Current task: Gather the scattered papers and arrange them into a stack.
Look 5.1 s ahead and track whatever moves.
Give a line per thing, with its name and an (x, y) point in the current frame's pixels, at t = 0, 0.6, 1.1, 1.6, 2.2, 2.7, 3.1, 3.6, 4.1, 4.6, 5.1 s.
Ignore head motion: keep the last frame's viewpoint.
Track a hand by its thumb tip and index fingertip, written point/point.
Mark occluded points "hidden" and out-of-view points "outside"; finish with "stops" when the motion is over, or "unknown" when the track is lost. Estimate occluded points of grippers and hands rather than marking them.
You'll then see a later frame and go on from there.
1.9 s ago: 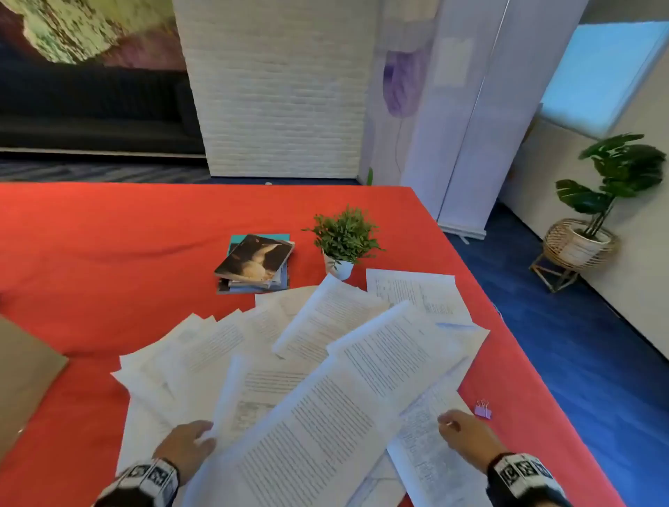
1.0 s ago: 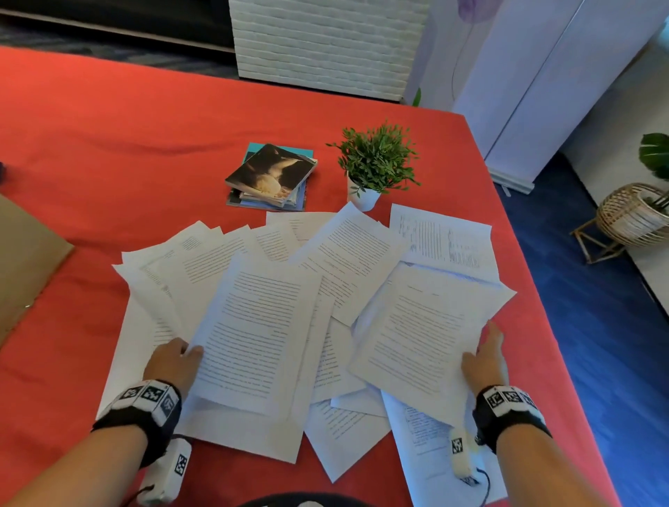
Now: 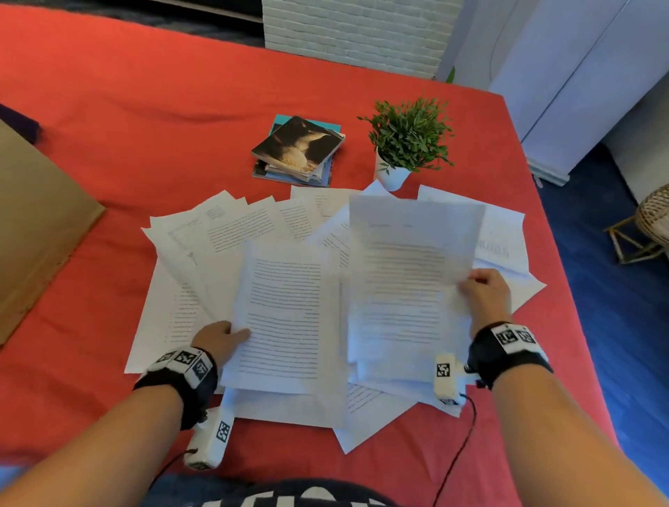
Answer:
stack of printed white papers: (284, 319) (233, 284) (256, 278) (253, 297) (221, 297) (182, 283) (146, 261) (185, 256) (235, 316) (223, 309) (269, 301)
left hand: (249, 329)/(238, 338) (206, 307)/(201, 309) (216, 296)/(211, 295) (210, 313)/(178, 289) (175, 311)/(159, 312) (132, 303)/(125, 299) (81, 298)/(67, 287) (138, 285)/(123, 284) (175, 328)/(169, 327) (157, 330)/(153, 308) (209, 307)/(209, 297)
right hand: (461, 289)/(464, 277) (398, 271)/(400, 270) (455, 318)/(455, 322) (453, 336)/(459, 336) (442, 287)/(446, 272) (423, 223)/(414, 207) (360, 261)/(366, 263) (385, 287)/(387, 280) (408, 326)/(408, 321) (413, 318)/(411, 310) (404, 340)/(393, 322)

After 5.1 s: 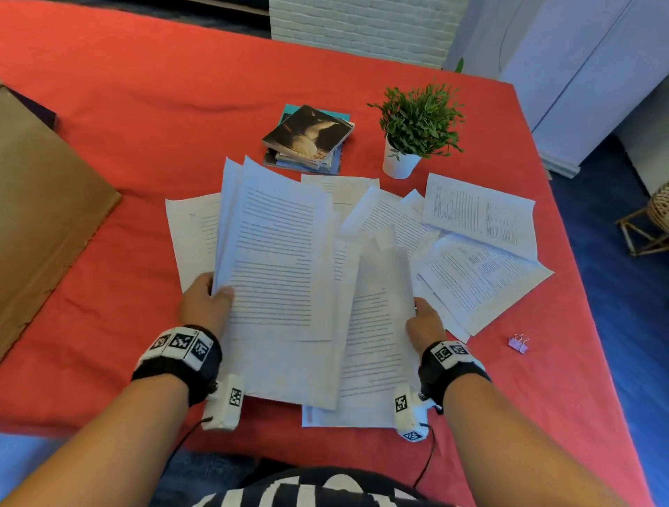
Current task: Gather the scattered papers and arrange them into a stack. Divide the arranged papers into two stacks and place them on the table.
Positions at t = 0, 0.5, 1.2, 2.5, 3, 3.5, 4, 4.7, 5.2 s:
stack of printed white papers: (282, 282) (314, 289) (345, 220) (356, 244) (353, 250) (332, 237) (271, 276) (269, 272) (305, 272)
stack of printed white papers: (376, 214) (376, 214) (376, 214) (376, 214) (376, 214) (376, 214) (369, 245) (374, 261) (385, 269)
left hand: (226, 286)/(224, 278) (253, 287)/(248, 279) (315, 248)/(295, 219) (306, 263)/(307, 220) (310, 263)/(309, 239) (288, 247)/(283, 239) (234, 289)/(230, 281) (232, 290)/(231, 279) (268, 288)/(266, 275)
right hand: (414, 322)/(403, 305) (402, 318)/(391, 306) (390, 244)/(388, 224) (409, 257)/(432, 202) (398, 275)/(400, 229) (397, 239)/(397, 221) (390, 300)/(398, 276) (446, 314)/(447, 291) (398, 337)/(379, 314)

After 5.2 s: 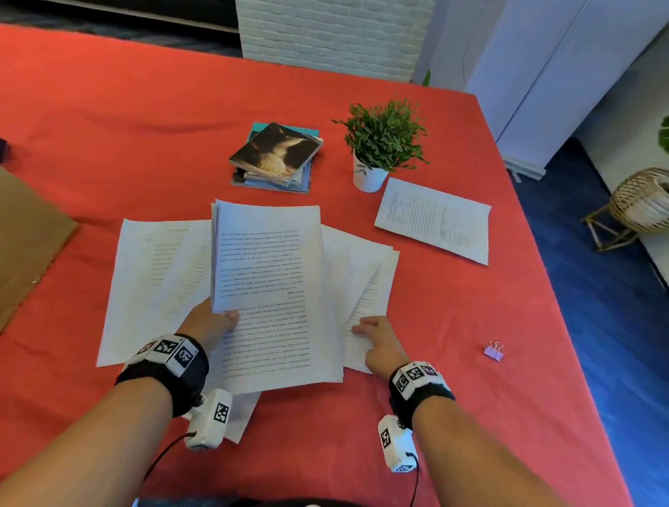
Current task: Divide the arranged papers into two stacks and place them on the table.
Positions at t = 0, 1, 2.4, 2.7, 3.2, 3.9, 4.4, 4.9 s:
stack of printed white papers: (274, 296) (474, 448) (471, 337) stops
stack of printed white papers: (355, 287) (267, 312) (266, 310) (249, 322) (248, 313) (223, 312) (161, 317) (224, 333)
left hand: (236, 315)/(235, 301) (403, 424)/(409, 394) (280, 321)/(272, 294) (202, 351)/(167, 317) (125, 309)/(105, 315) (140, 320)/(131, 299) (66, 337)/(67, 322) (159, 373)/(131, 336)
right hand: (374, 355)/(354, 332) (500, 427)/(498, 428) (381, 331)/(371, 325) (331, 322)/(345, 312) (381, 306)/(380, 316) (376, 227)/(370, 202) (357, 183)/(357, 185) (336, 275)/(339, 277)

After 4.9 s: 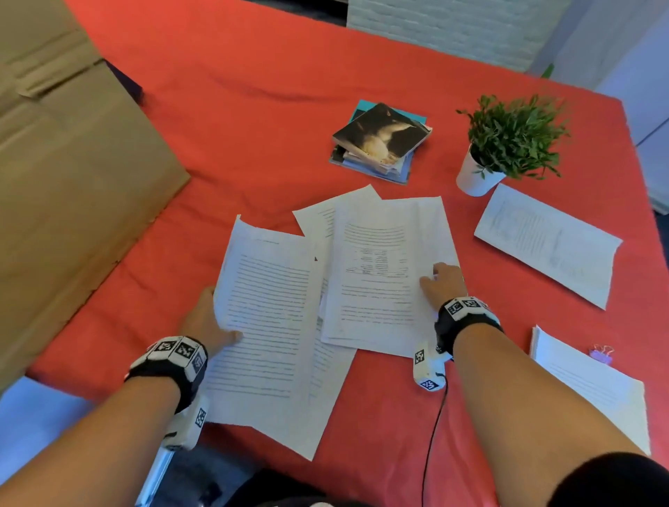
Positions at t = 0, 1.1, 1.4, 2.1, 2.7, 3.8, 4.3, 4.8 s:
stack of printed white papers: (308, 314) (405, 310) (398, 307) (395, 307) (339, 300) (395, 307) (409, 288) (425, 235)
printed sheet with tables: (549, 244) (549, 244) (549, 244) (543, 248) (444, 319) hidden hidden hidden
left hand: (242, 335)/(223, 293) (362, 293)/(352, 293) (356, 300)/(344, 281) (357, 299)/(351, 274) (291, 292)/(290, 276) (359, 282)/(350, 295) (357, 294)/(351, 266) (352, 283)/(357, 246)
right hand: (426, 280)/(430, 284) (452, 329)/(446, 325) (500, 297)/(494, 285) (514, 255)/(502, 267) (496, 345)/(516, 309) (451, 298)/(460, 295) (455, 332)/(442, 299) (467, 290)/(480, 257)

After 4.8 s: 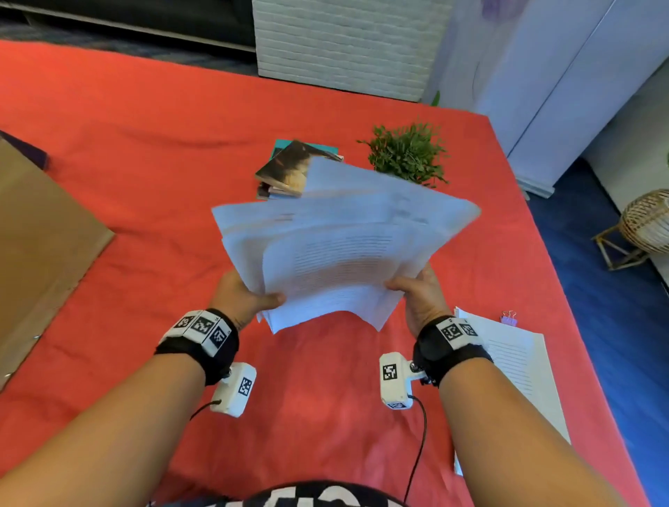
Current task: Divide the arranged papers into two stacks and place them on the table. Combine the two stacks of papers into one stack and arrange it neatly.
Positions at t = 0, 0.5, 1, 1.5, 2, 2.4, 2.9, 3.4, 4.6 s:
stack of printed white papers: (517, 366) (517, 366) (517, 366) (517, 366) (517, 366) (517, 366) (504, 392) (479, 385) (398, 277)
stack of printed white papers: (337, 249) (334, 267) (343, 272) (346, 271) (344, 280) (347, 271) (383, 341) (385, 356) (374, 270)
left hand: (287, 302)/(284, 269) (292, 304)/(288, 266) (294, 299)/(294, 260) (304, 298)/(303, 261) (298, 310)/(298, 279) (313, 285)/(314, 274) (351, 342)/(344, 325) (358, 360)/(349, 344) (336, 272)/(327, 257)
right hand: (385, 288)/(388, 258) (384, 295)/(379, 259) (402, 281)/(407, 236) (411, 273)/(432, 225) (396, 295)/(395, 262) (390, 300)/(385, 272) (530, 408)/(556, 404) (513, 400)/(510, 386) (413, 293)/(416, 263)

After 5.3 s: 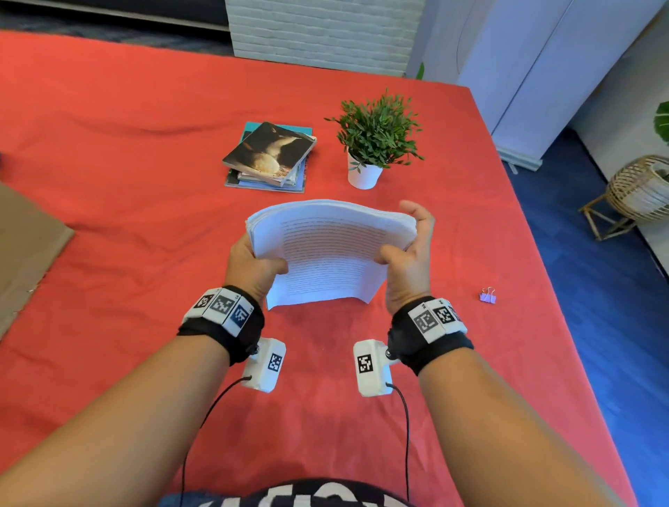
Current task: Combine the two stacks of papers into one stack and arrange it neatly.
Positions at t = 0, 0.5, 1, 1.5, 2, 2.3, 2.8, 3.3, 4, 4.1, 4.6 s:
stack of printed white papers: (328, 253) (328, 251) (330, 257) (327, 255) (332, 255) (331, 260) (330, 261) (331, 256) (330, 349) (331, 349) (324, 350)
stack of printed white papers: (328, 253) (328, 250) (330, 254) (327, 252) (332, 253) (332, 258) (331, 259) (332, 254) (326, 351) stops
small purple binder clip: (488, 297) (488, 297) (488, 297) (488, 297) (488, 297) (488, 297) (488, 297) (488, 297) (483, 296) (482, 296) (416, 292)
left hand: (286, 270)/(285, 234) (274, 184)/(275, 181) (269, 201)/(285, 197) (287, 205)/(281, 198) (304, 214)/(278, 200) (306, 250)/(288, 223) (300, 260)/(290, 237) (297, 255)/(296, 246) (296, 319)/(293, 307) (295, 320)/(291, 311) (294, 325)/(286, 317)
right hand: (379, 258)/(397, 205) (399, 241)/(387, 193) (395, 248)/(386, 198) (393, 242)/(379, 195) (388, 254)/(390, 221) (379, 266)/(382, 239) (379, 263)/(378, 238) (362, 265)/(363, 252) (478, 303)/(480, 282) (484, 300)/(491, 279) (417, 289)/(421, 298)

